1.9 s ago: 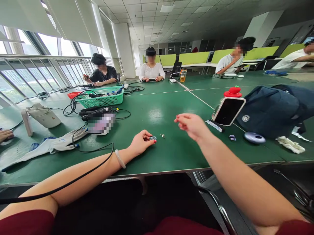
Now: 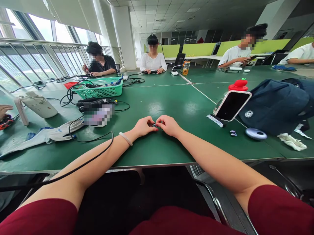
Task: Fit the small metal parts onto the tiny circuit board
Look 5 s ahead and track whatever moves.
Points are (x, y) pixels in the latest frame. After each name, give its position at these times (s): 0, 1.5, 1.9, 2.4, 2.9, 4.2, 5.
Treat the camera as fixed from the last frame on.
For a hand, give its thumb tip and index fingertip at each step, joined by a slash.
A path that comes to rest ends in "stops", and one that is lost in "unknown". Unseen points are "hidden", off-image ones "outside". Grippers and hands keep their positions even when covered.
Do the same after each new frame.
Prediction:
left hand: (158, 130)/(152, 126) (157, 127)/(154, 124) (158, 127)/(154, 124) (158, 126)/(153, 124) (158, 124)/(153, 122) (157, 125)/(154, 122) (157, 126)/(154, 124)

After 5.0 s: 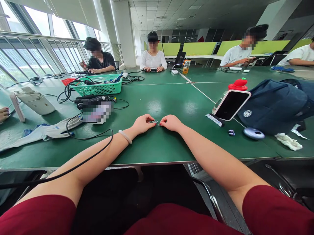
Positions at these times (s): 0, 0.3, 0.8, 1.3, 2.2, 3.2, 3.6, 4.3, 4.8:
left hand: (156, 124)/(153, 122) (156, 124)/(154, 121) (156, 124)/(155, 118) (156, 124)/(155, 121) (156, 124)/(155, 121) (157, 127)/(155, 124) (156, 125)/(155, 121) (156, 122)/(156, 120) (117, 113)/(120, 113)
right hand: (160, 124)/(160, 126) (160, 123)/(159, 124) (160, 123)/(160, 124) (162, 122)/(160, 124) (163, 122)/(162, 123) (159, 120)/(157, 123) (158, 122)/(157, 121) (152, 124)/(155, 122) (154, 121)/(156, 122)

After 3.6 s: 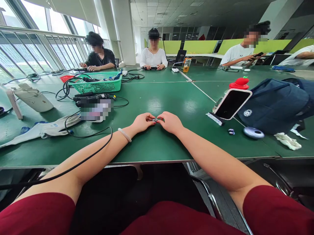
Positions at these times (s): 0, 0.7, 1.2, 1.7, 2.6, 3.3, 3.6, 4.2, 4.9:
tiny blue circuit board: (155, 120) (153, 119) hidden hidden hidden (156, 119) (148, 113) (154, 113) (156, 116)
left hand: (156, 123)/(155, 120) (156, 121)/(156, 118) (117, 111)/(119, 111) (119, 112)/(118, 110) (141, 112)/(142, 114) (157, 119)/(157, 122) (149, 114)/(150, 116) (154, 112)/(158, 112) (157, 118)/(160, 111)
right hand: (158, 120)/(157, 119) (152, 122)/(155, 121) (154, 119)/(156, 121) (157, 119)/(157, 121) (156, 121)/(157, 122) (157, 122)/(157, 123) (160, 118)/(159, 117) (161, 113)/(160, 113) (160, 117)/(159, 117)

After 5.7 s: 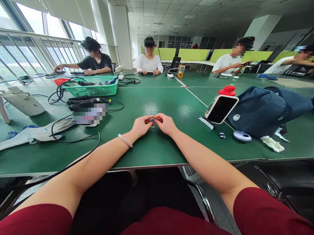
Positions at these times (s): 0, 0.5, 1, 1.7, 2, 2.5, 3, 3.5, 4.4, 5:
tiny blue circuit board: (152, 120) (146, 118) (148, 120) (149, 120) (148, 119) (151, 121) (152, 122) (152, 121) (151, 118) (151, 118)
left hand: (152, 123)/(155, 117) (147, 120)/(149, 115) (149, 122)/(150, 117) (151, 123)/(150, 119) (148, 121)/(147, 117) (152, 124)/(150, 120) (154, 125)/(152, 122) (154, 125)/(152, 121) (152, 121)/(149, 118) (153, 119)/(149, 117)
right hand: (155, 121)/(154, 120) (154, 124)/(153, 125) (155, 120)/(154, 123) (154, 120)/(152, 122) (153, 126)/(153, 127) (156, 121)/(155, 124) (154, 121)/(155, 122) (154, 120)/(155, 121) (154, 120)/(154, 120) (152, 119)/(152, 120)

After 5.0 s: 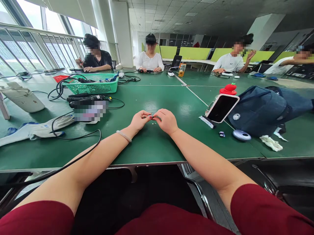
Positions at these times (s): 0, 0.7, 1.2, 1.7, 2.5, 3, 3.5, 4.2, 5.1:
left hand: (154, 117)/(150, 115) (151, 115)/(147, 114) (154, 122)/(150, 118) (155, 122)/(151, 119) (155, 118)/(154, 116) (135, 114)/(137, 111) (114, 116)/(114, 113) (116, 111)/(118, 112) (143, 114)/(146, 116)
right hand: (153, 117)/(152, 118) (154, 124)/(155, 125) (155, 117)/(155, 119) (155, 118)/(154, 119) (152, 121)/(154, 121) (153, 120)/(154, 118) (155, 120)/(154, 117) (155, 120)/(153, 117) (149, 125)/(147, 118)

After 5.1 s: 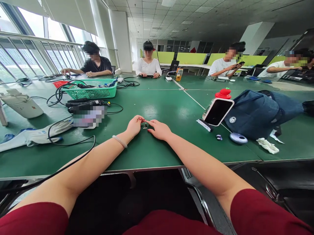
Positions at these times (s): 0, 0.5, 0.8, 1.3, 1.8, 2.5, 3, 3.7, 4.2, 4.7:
tiny blue circuit board: (144, 122) (142, 121) (146, 123) (146, 122) (147, 122) (150, 123) (150, 125) (145, 122) (149, 122) (150, 122)
left hand: (141, 119)/(144, 120) (143, 121)/(145, 121) (147, 123)/(148, 122) (145, 123)/(148, 119) (148, 125)/(149, 120) (150, 127)/(153, 120) (150, 127)/(152, 119) (144, 124)/(147, 122) (149, 124)/(150, 121) (151, 122)/(150, 121)
right hand: (147, 130)/(145, 123) (149, 128)/(147, 130) (152, 124)/(151, 125) (152, 123)/(152, 126) (154, 130)/(153, 130) (153, 124)/(153, 121) (152, 124)/(152, 121) (150, 130)/(148, 129) (151, 122)/(151, 123) (151, 121)/(152, 122)

